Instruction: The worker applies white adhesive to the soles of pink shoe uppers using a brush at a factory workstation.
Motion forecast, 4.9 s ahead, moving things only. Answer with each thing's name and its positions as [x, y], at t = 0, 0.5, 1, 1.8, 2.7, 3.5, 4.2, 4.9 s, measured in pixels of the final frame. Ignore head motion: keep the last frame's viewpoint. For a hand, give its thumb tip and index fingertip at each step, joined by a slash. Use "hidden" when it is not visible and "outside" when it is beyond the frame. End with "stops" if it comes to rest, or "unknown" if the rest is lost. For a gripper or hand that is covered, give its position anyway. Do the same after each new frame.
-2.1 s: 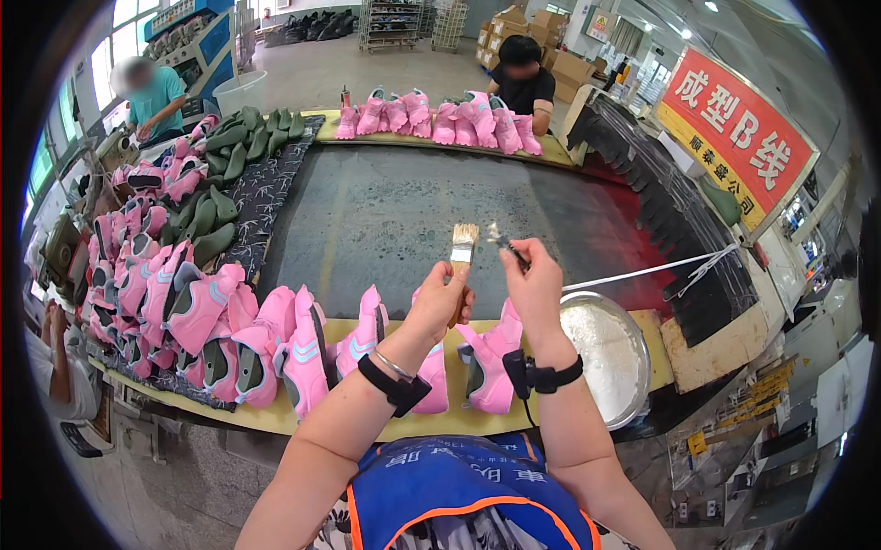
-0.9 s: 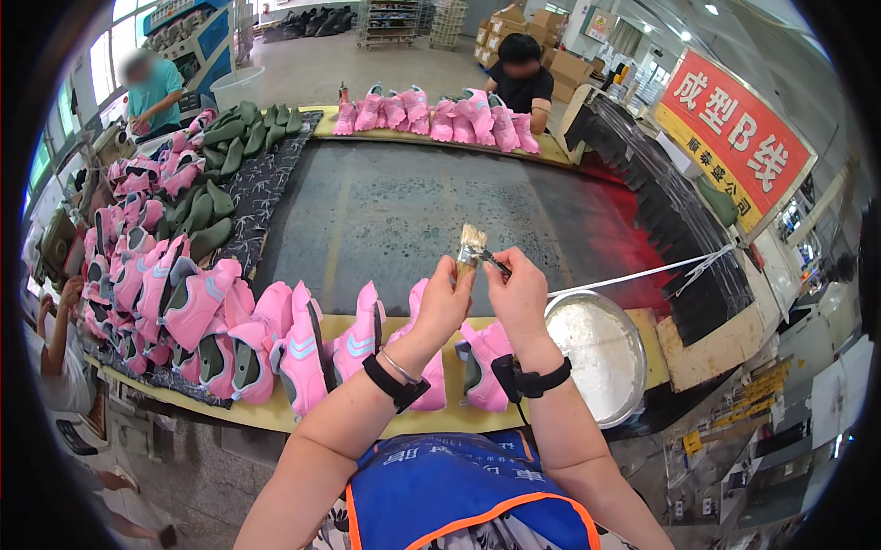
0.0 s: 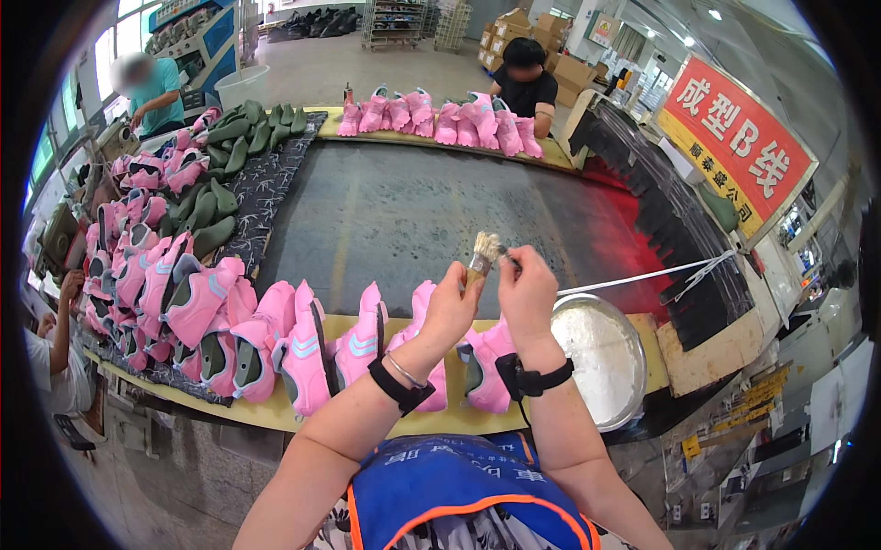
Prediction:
yellow-handled glue brush: [478, 268] [471, 261] [475, 266] [479, 271] [469, 276] [469, 265] [466, 265] [454, 253]
small black thread snips: [507, 257] [502, 267] [526, 246] [527, 239] [519, 236] [510, 236] [511, 240] [517, 243]
left hand: [481, 281]/[468, 285] [459, 268]/[469, 290] [467, 273]/[469, 295] [472, 279]/[469, 297] [467, 282]/[457, 291] [469, 276]/[453, 281] [465, 277]/[448, 276] [453, 268]/[445, 272]
right hand: [505, 259]/[513, 256] [496, 270]/[505, 267] [522, 249]/[530, 248] [524, 242]/[531, 242] [515, 238]/[523, 236] stops

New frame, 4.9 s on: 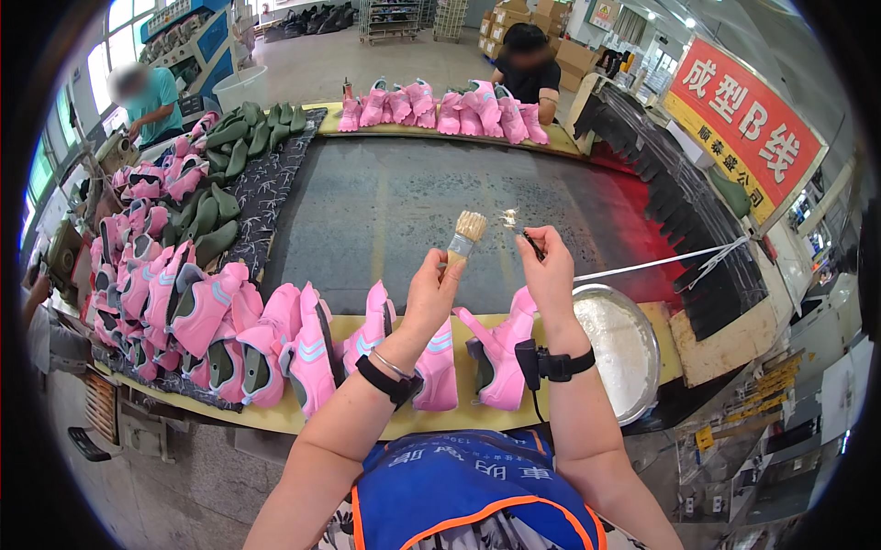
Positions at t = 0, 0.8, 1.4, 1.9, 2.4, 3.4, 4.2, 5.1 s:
yellow-handled glue brush: [460, 249] [469, 254] [464, 256] [451, 249] [466, 257] [393, 298] [392, 302] [501, 318]
small black thread snips: [524, 236] [520, 228] [530, 227] [518, 235] [501, 243] [713, 333] [667, 348] hidden
left hand: [459, 264]/[451, 268] [468, 268]/[471, 274] [464, 271]/[457, 269] [444, 261]/[458, 265] [456, 267]/[468, 273] [393, 307]/[402, 312] [395, 315]/[400, 318] [529, 348]/[527, 338]
right hand: [519, 238]/[528, 234] [518, 233]/[525, 229] [530, 234]/[534, 234] [516, 242]/[523, 233] [499, 249]/[508, 239] [720, 340]/[725, 332] [677, 353]/[680, 350] [524, 350]/[509, 341]

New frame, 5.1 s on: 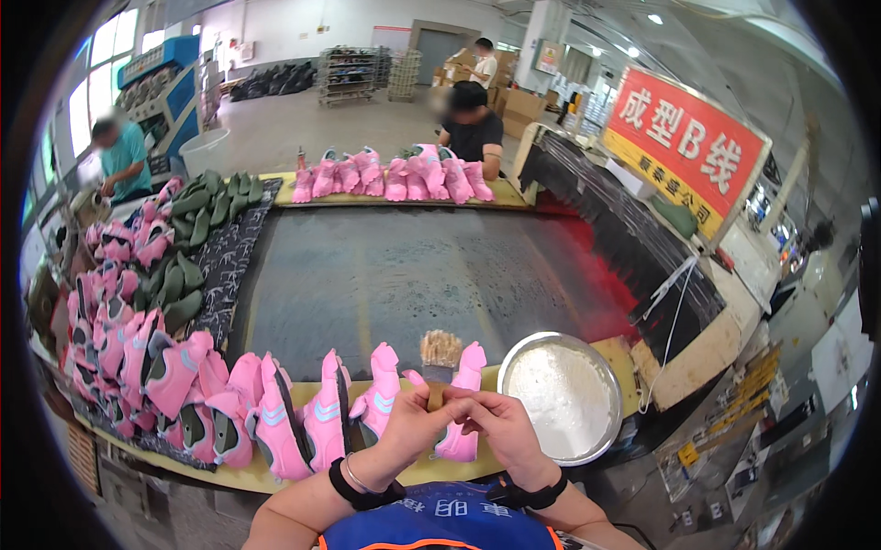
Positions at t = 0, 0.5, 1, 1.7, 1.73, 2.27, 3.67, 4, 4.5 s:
yellow-handled glue brush: [438, 377] [430, 371] [571, 411] [653, 372] [652, 372] [659, 393] [584, 411] [582, 417] [612, 412]
pink shoe upper with black sole: [175, 374] [175, 374] [175, 374] [175, 374] [175, 374] [182, 353] [484, 427] [517, 425] [541, 433]
left hand: [466, 402]/[465, 393] [443, 403]/[432, 378] [474, 454]/[476, 417] [189, 405]/[162, 384] [188, 402]/[162, 378] [190, 376]/[160, 339] [464, 433]/[456, 422] [504, 428]/[495, 419] [526, 420]/[519, 433]
right hand: [463, 404]/[449, 397] [465, 419]/[447, 400] [566, 397]/[566, 393] [667, 370]/[651, 376] [667, 369]/[650, 376] [673, 389]/[667, 384] [577, 413]/[584, 413] [576, 417]/[580, 418] [604, 415]/[611, 407]

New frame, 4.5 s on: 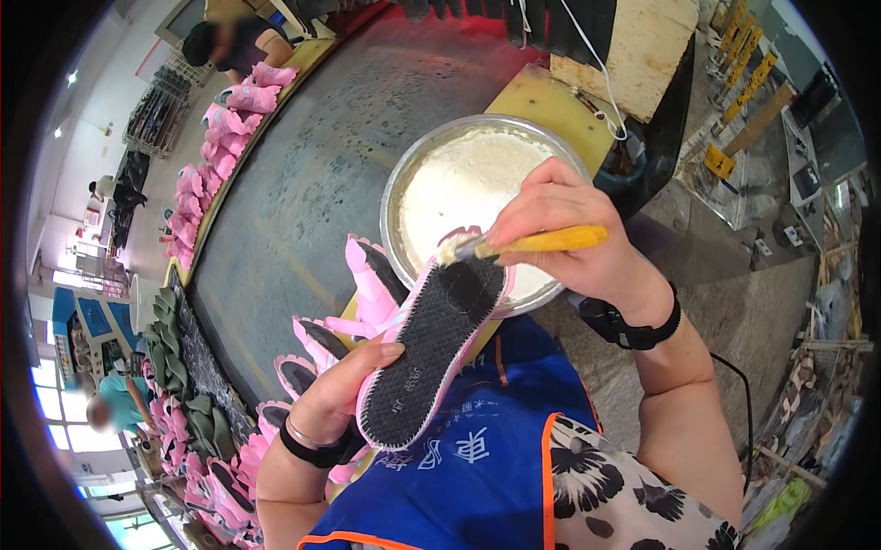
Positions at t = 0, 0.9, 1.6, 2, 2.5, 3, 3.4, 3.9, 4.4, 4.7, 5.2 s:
yellow-handled glue brush: [516, 243] [514, 224] [505, 221] [489, 207] [491, 248] [466, 297] [464, 208] [475, 242] [480, 234] [468, 287] [474, 259]
pink shoe upper with black sole: [432, 341] [416, 350] [412, 336] [412, 332] [396, 318] [383, 321] [407, 337] [403, 342] [389, 335] [380, 338] [386, 347]
left hand: [394, 345]/[430, 335] [373, 373]/[410, 343] [393, 391]/[397, 326] [406, 389]/[387, 321] [395, 367]/[381, 310] [380, 364]/[381, 309] [392, 392]/[393, 323] [384, 392]/[397, 329] [385, 387]/[383, 323] [376, 387]/[375, 323] [376, 403]/[382, 332]
right hand: [506, 257]/[505, 240] [506, 230]/[513, 217] [490, 215]/[507, 217] [479, 203]/[498, 208] [469, 248]/[492, 251] [450, 294]/[467, 296] [446, 210]/[467, 211] [464, 236]/[486, 234] [467, 232]/[490, 236] [450, 284]/[471, 285] [459, 248]/[473, 255]

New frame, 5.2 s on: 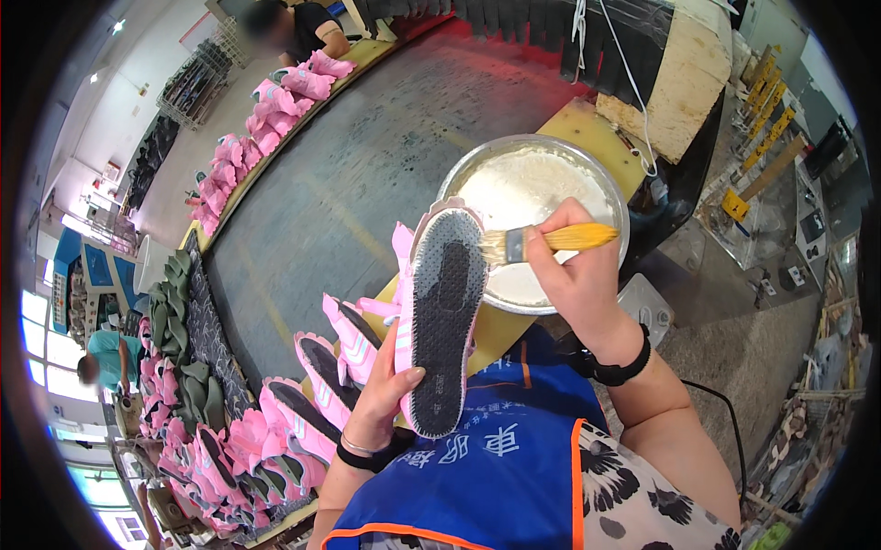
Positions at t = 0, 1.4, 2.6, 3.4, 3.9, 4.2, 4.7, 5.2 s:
yellow-handled glue brush: [542, 242] [624, 198] [564, 207] [570, 212] [585, 191] [584, 175] [595, 158] [583, 159]
pink shoe upper with black sole: [440, 319] [320, 343] [347, 338] [344, 344] [349, 347] [346, 358] stops
left hand: [427, 369]/[430, 310] [341, 384]/[300, 344] [369, 365]/[321, 344] [366, 379]/[315, 357] [370, 380]/[304, 370] [281, 405]/[263, 411] [283, 474]/[269, 479] [281, 465]/[257, 478]
right hand: [532, 230]/[542, 239] [636, 189]/[633, 199] [577, 197]/[579, 207] [581, 204]/[585, 212] [601, 179]/[601, 182] [597, 166]/[598, 166] [586, 152]/[588, 149] [594, 149]/[595, 145]

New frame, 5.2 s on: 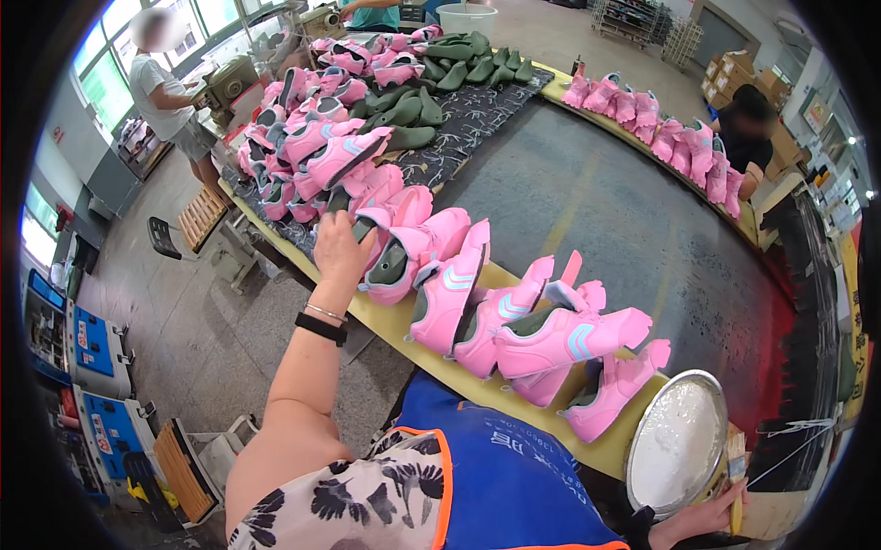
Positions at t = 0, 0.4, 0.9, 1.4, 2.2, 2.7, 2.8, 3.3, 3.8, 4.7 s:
yellow-handled glue brush: [736, 477] [728, 476] [727, 476] [731, 474] [719, 489] [675, 466] [668, 465] [693, 480] stops
pink shoe upper with black sole: [413, 253] [422, 247] [408, 235] [416, 263] [431, 196] [644, 452] [640, 455] [658, 467] [665, 480] [653, 466]
left hand: [376, 244]/[348, 214] [399, 272]/[382, 246] [368, 240]/[369, 223] [375, 259]/[379, 253] [365, 274]/[403, 244] [597, 450]/[611, 406] [604, 451]/[615, 420] [644, 453]/[631, 437] [657, 464]/[640, 451] [630, 456]/[626, 431]
right hand: [746, 483]/[743, 480] [736, 483]/[735, 479] [736, 484]/[729, 482] [740, 478]/[734, 479] [729, 492]/[724, 490] [671, 466]/[676, 468] [665, 462]/[669, 466] [690, 477]/[695, 476] [687, 489]/[697, 485] [700, 475]/[698, 480]

